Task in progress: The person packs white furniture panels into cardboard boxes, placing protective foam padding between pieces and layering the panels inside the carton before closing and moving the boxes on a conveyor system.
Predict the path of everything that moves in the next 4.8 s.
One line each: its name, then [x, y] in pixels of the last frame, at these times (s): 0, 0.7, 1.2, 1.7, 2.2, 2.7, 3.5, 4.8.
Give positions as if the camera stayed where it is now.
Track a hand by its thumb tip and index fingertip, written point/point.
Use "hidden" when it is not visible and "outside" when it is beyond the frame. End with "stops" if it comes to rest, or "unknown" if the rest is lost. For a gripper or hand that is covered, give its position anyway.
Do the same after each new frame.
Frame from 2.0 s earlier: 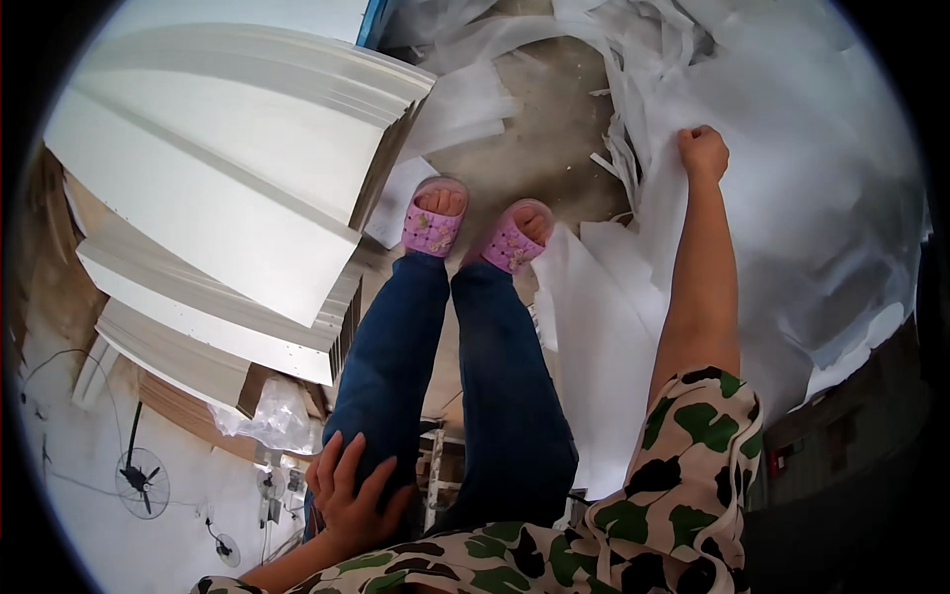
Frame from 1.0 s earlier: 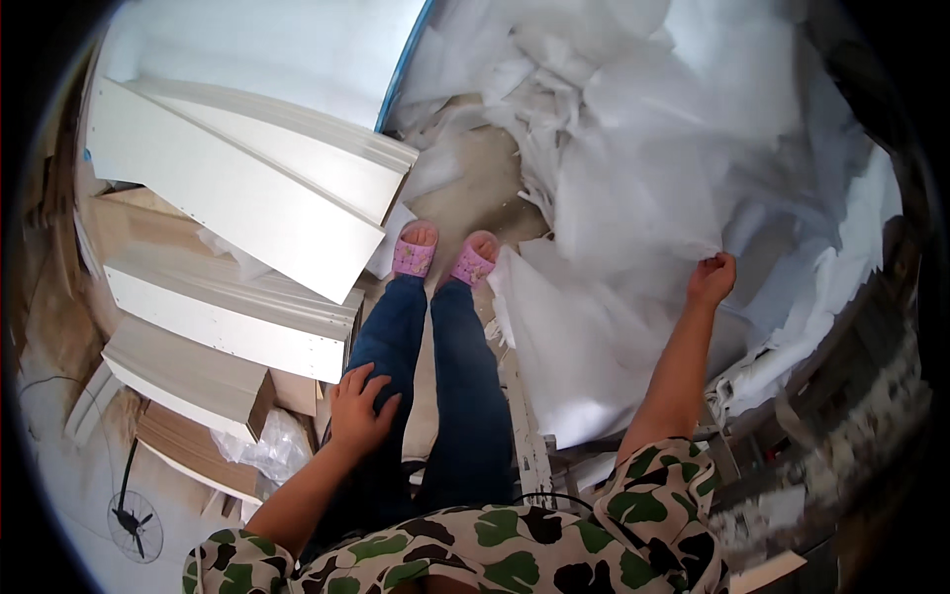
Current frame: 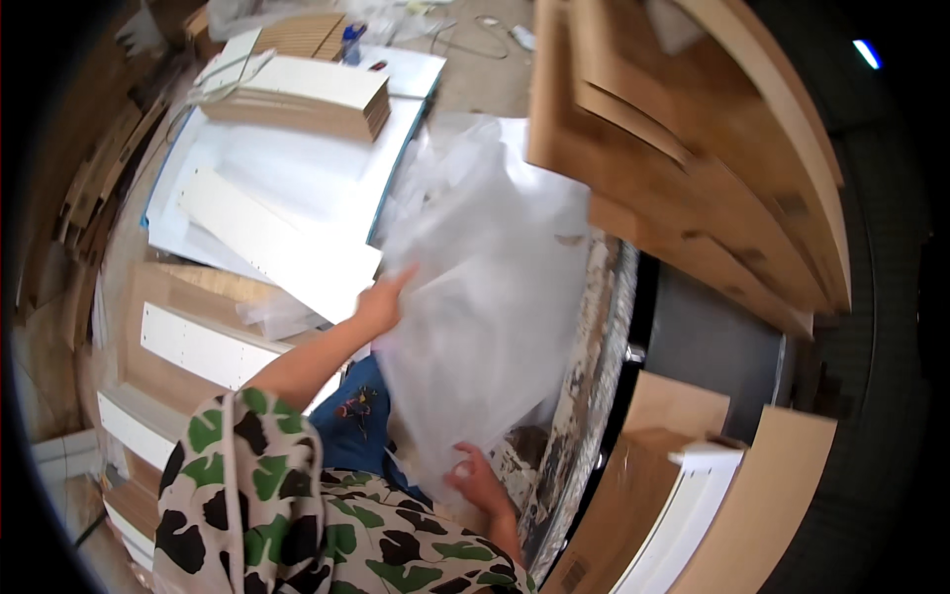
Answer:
translucent white foam sheet: [475, 319] [447, 560] outside outside outside outside outside [738, 540]
left hand: [395, 312]/[409, 282] outside [435, 583]/[432, 566] [709, 567]/[723, 548] [709, 531]/[737, 514] [703, 492]/[732, 486] [627, 577]/[655, 566] [657, 589]/[664, 576]
right hand: [452, 466]/[456, 456] outside outside outside outside outside outside outside

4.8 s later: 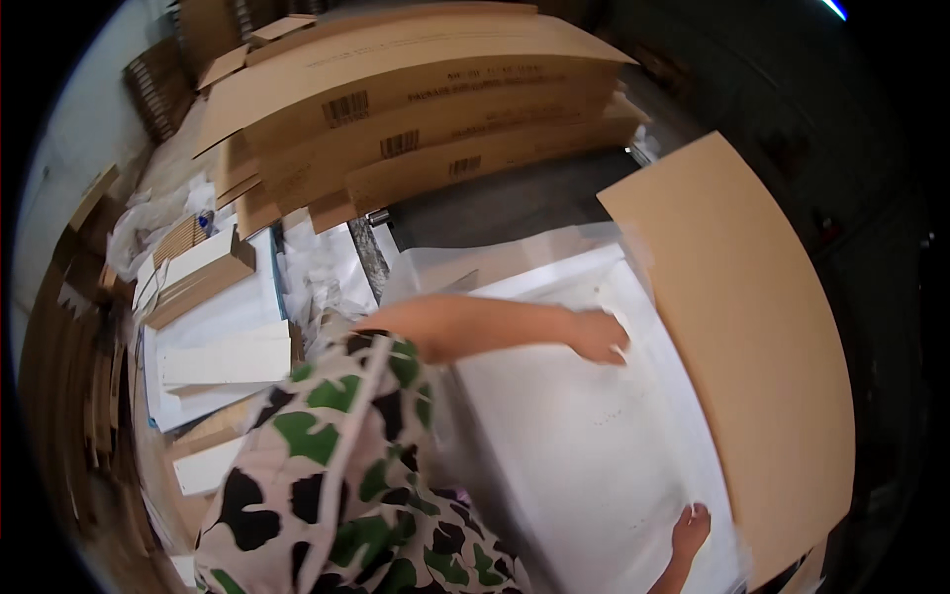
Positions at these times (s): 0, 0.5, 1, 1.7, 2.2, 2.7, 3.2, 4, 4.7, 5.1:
long printed cardboard carton: [416, 67] [416, 67] [362, 98] [364, 49] [350, 43] [369, 55] [335, 33] [313, 11] [315, 2] [330, 6]
stack of cardboard cartons: [438, 156] [438, 156] [387, 212] [356, 104] [329, 91] [342, 64] [316, 52] [350, 9] stops
left hand: [618, 359]/[618, 344] [239, 210]/[232, 197] [247, 226]/[242, 214] [246, 121]/[251, 104] [249, 100]/[255, 88] [227, 100]/[231, 89] [233, 86]/[236, 78] [243, 32]/[250, 35] [276, 28]/[286, 25] [272, 30]/[274, 33]
right hand: [690, 505]/[698, 501] [504, 296]/[520, 275] [497, 163]/[494, 170] [414, 107]/[430, 122] [384, 110]/[400, 119] [365, 88]/[372, 96] [381, 70]/[391, 78] [322, 37]/[323, 42] [318, 34]/[320, 35] [310, 30]/[313, 34]

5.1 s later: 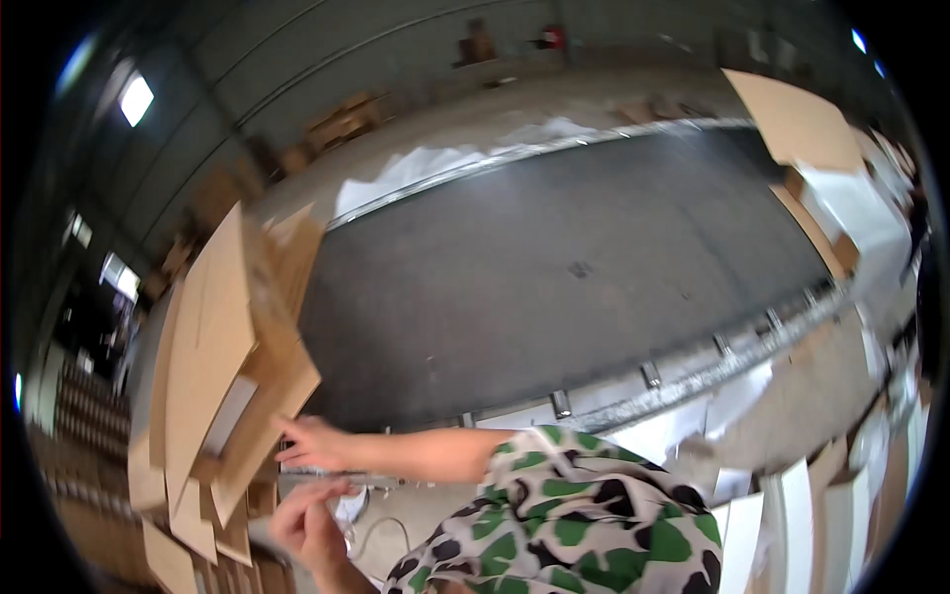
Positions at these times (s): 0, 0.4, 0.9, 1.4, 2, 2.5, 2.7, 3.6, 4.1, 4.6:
long printed cardboard carton: [230, 349] [351, 270] [642, 277] [668, 282] [695, 273] [686, 275] [680, 286] [814, 262] stops
long white foam strip: hidden hidden hidden hidden [700, 342] [700, 342] [719, 342] [703, 362] [716, 341] hidden
left hand: [327, 492]/[343, 490] [235, 522]/[200, 505] [597, 386]/[605, 337] [582, 394]/[571, 389] [658, 354]/[662, 340] [545, 142]/[537, 115] [573, 208]/[557, 184] [582, 235]/[585, 223] [692, 286]/[682, 286] [825, 429]/[827, 425]
right hand: [286, 409]/[284, 412] [468, 240]/[463, 240] [847, 338]/[836, 329] [814, 306]/[803, 314] [855, 255]/[856, 260] [725, 343]/[714, 307] [731, 377]/[714, 340] [730, 341]/[738, 338] [709, 512]/[714, 511] [720, 549]/[713, 554]

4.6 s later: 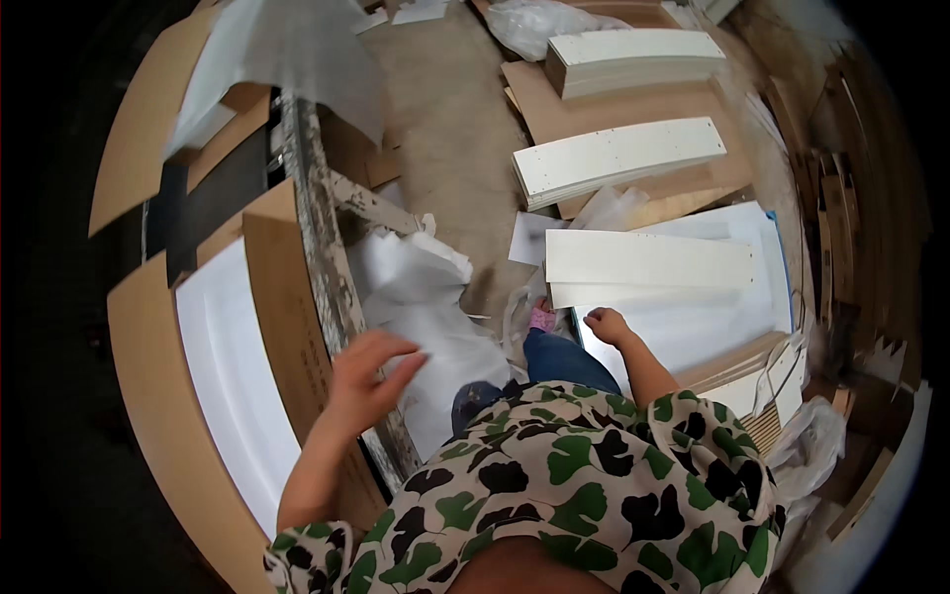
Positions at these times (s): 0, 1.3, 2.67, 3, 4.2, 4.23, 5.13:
white panels with large end holes: [649, 260] [643, 224] [602, 176] [583, 179] [249, 352] [251, 355] [234, 356]
left hand: [421, 357]/[415, 352] [590, 206]/[573, 213] [556, 176]/[537, 185] [541, 173]/[515, 181] [226, 439]/[251, 456] [231, 444]/[256, 461] [312, 478]/[284, 479]
right hand: [587, 320]/[592, 321] [645, 256]/[634, 261] [600, 205]/[583, 213] [613, 209]/[589, 203] [245, 144]/[248, 156] [239, 159]/[242, 171] [217, 247]/[224, 264]

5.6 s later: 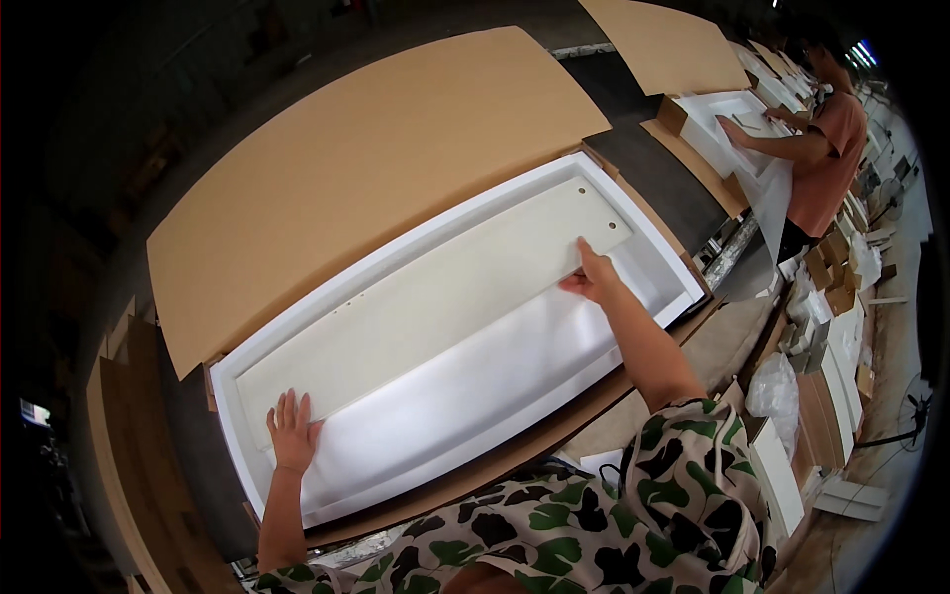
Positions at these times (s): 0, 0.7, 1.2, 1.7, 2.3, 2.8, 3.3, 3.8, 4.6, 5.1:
white panels with large end holes: [433, 300] [424, 301] [430, 240] stops
small white foam block: hidden hidden hidden hidden hidden hidden hidden [784, 419] [823, 394] [825, 376]
right hand: [578, 238]/[565, 259] [571, 254]/[573, 280] [698, 446]/[687, 452] [640, 538]/[636, 545] [661, 511]/[655, 520] [771, 416]/[766, 418] [749, 417]/[748, 424] [779, 413]/[784, 418] [821, 386]/[815, 393] [823, 369]/[819, 373]

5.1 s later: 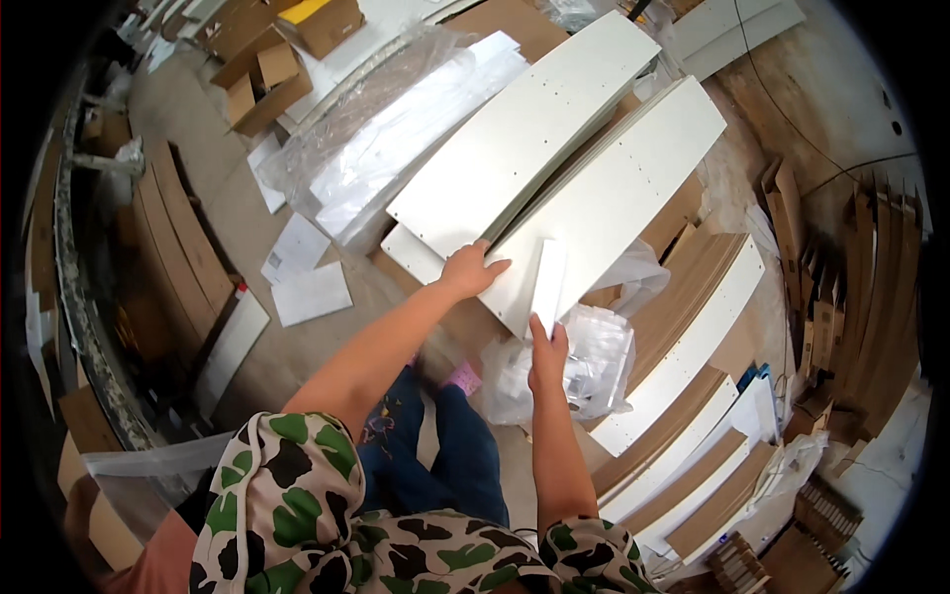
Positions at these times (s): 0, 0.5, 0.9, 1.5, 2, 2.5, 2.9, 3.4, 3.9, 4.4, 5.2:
small white foam block: [548, 285] [485, 262] [444, 227] [416, 276] [455, 331] [556, 468] outside outside outside outside outside
white panels with a middle row of holes: [616, 193] [556, 163] [526, 133] [508, 153] [516, 201] [556, 334] [687, 560] outside outside outside outside
left hand: [505, 264]/[485, 243] [463, 215]/[435, 239] [413, 191]/[396, 189] [384, 250]/[369, 252] [412, 290]/[401, 304] [547, 262]/[542, 267] [718, 552]/[717, 522] outside outside outside outside
right hand: [534, 318]/[537, 317] [471, 296]/[478, 297] [430, 257]/[448, 266] [397, 313]/[410, 316] [432, 376]/[438, 372] [521, 496]/[521, 497] outside outside outside outside outside

